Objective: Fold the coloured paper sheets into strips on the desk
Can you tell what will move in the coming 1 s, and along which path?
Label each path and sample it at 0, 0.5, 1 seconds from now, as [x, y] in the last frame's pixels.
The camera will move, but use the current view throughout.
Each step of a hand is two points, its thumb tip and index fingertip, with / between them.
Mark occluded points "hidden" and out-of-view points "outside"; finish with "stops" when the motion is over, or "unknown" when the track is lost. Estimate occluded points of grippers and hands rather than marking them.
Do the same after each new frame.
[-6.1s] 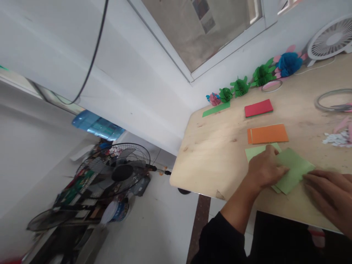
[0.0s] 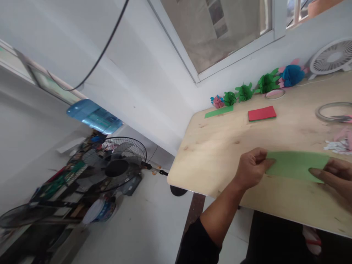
light green paper sheets: [296, 166] [307, 171] [294, 169]
left hand: [281, 160]/[274, 160] [288, 169]/[287, 145] [277, 164]/[270, 161]

